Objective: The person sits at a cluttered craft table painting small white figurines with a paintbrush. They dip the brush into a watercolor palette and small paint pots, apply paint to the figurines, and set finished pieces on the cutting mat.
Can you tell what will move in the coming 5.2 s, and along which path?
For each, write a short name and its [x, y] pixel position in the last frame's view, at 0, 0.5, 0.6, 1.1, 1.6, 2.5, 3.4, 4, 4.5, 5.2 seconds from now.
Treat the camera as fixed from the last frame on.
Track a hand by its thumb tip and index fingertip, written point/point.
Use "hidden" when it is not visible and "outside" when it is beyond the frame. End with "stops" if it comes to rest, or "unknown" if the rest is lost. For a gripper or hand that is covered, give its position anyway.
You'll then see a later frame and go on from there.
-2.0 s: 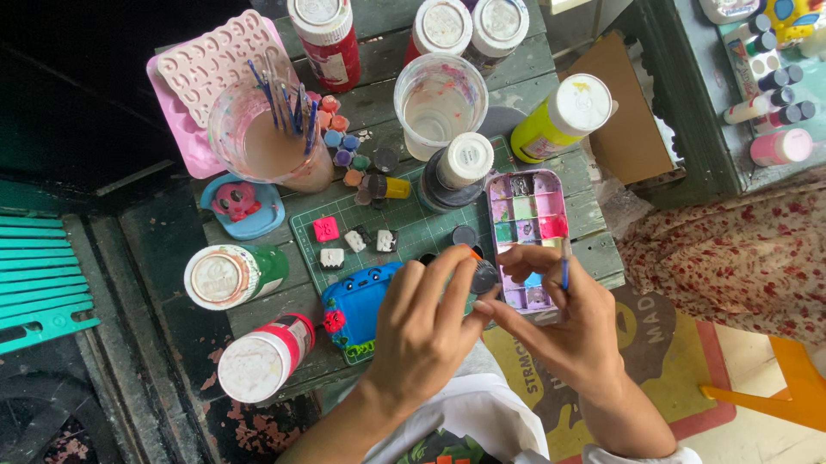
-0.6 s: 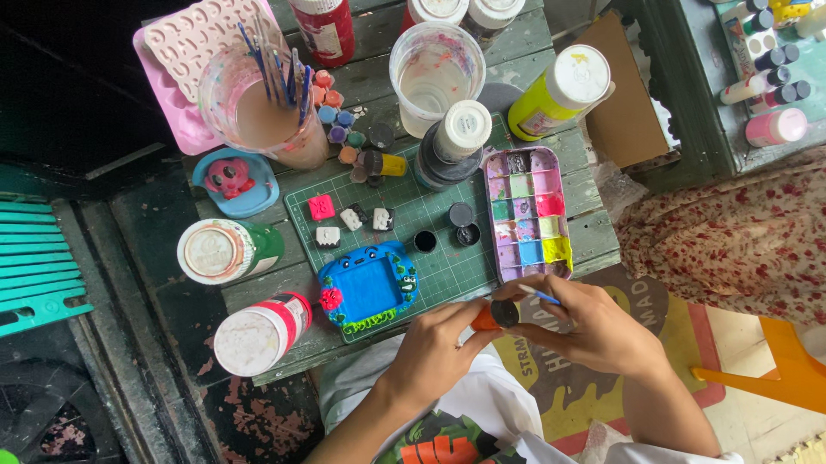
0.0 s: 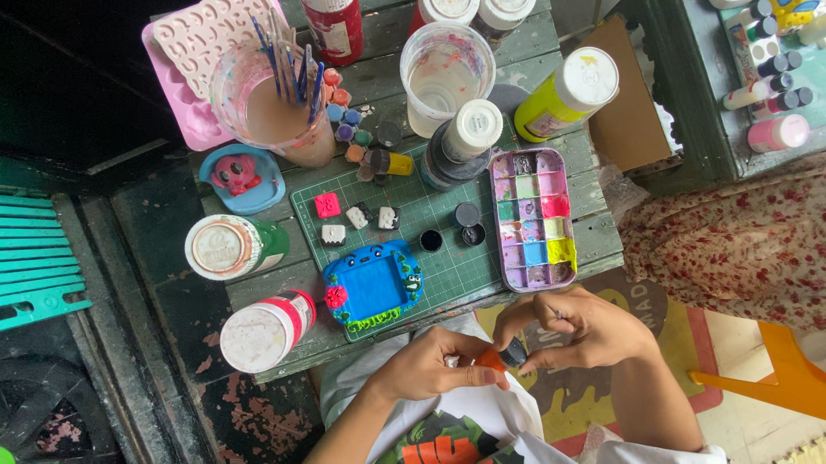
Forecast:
small orange paint jar: [492, 362] [490, 372] [475, 349] [479, 347] [463, 345] [420, 321] [403, 318] [414, 325] stops
black jar lid with orange paint inside: [514, 353] [532, 320] [504, 270] [460, 274] [459, 270] stops
thin blue paintbrush: [555, 312] [625, 268] [581, 244] [486, 294] [487, 297] [550, 310] [545, 364] [505, 379] [499, 379] [525, 358]
left hand: [498, 381]/[506, 380] [475, 390]/[499, 388] [477, 377]/[486, 351] [477, 361]/[479, 323] [464, 357]/[461, 320] [419, 316]/[404, 303] [407, 312]/[388, 296] [407, 316]/[397, 303] [412, 316]/[395, 304] [417, 314]/[394, 303]
right hand: [524, 368]/[563, 321] [540, 334]/[593, 297] [514, 296]/[564, 277] [466, 291]/[492, 295] [471, 290]/[492, 300] [536, 327]/[541, 333] [565, 418]/[547, 373] [489, 384]/[487, 360] [483, 379]/[480, 361] [545, 355]/[519, 349]

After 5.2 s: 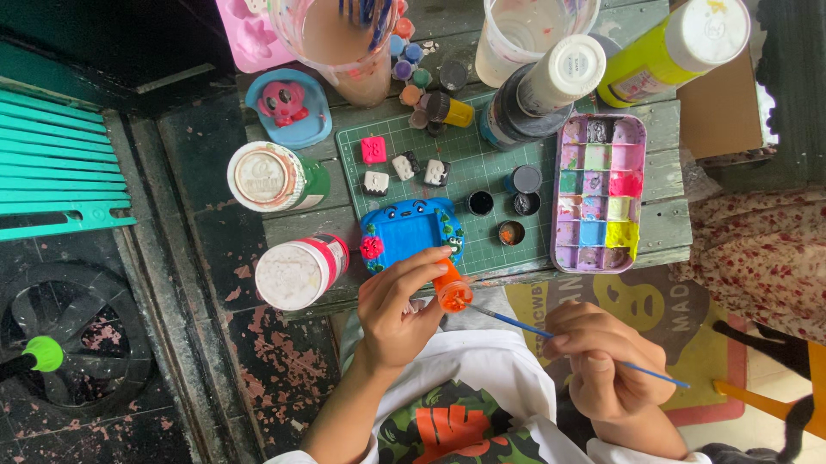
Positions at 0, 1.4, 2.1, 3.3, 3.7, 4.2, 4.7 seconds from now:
small orange paint jar: [452, 290] [502, 322] [506, 314] [505, 313] stops
thin blue paintbrush: [574, 345] [647, 270] [616, 264] [619, 271] [617, 267] [620, 261] [625, 267]
left hand: [458, 281]/[438, 265] [501, 323]/[497, 298] [497, 317]/[502, 290] [496, 317]/[502, 288] stops
right hand: [600, 347]/[568, 335] [675, 281]/[653, 270] [623, 267]/[618, 251] [619, 272]/[614, 255] [617, 268]/[613, 254] [622, 266]/[615, 251] [633, 269]/[626, 255]

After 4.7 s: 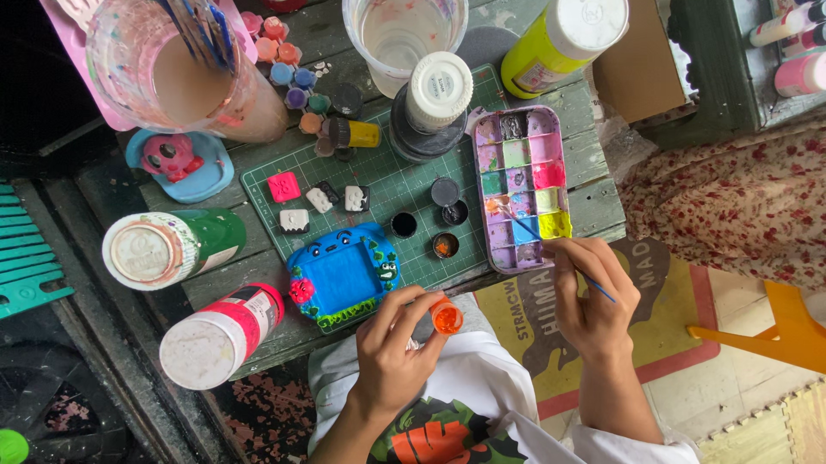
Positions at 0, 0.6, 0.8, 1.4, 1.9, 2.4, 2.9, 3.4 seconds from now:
thin blue paintbrush: [555, 253] [549, 262] [549, 261] [542, 265] [550, 240] stops
right hand: [563, 253]/[553, 241] [556, 269]/[547, 251] [556, 270]/[546, 249] [545, 270]/[534, 250] [558, 237]/[549, 228] stops

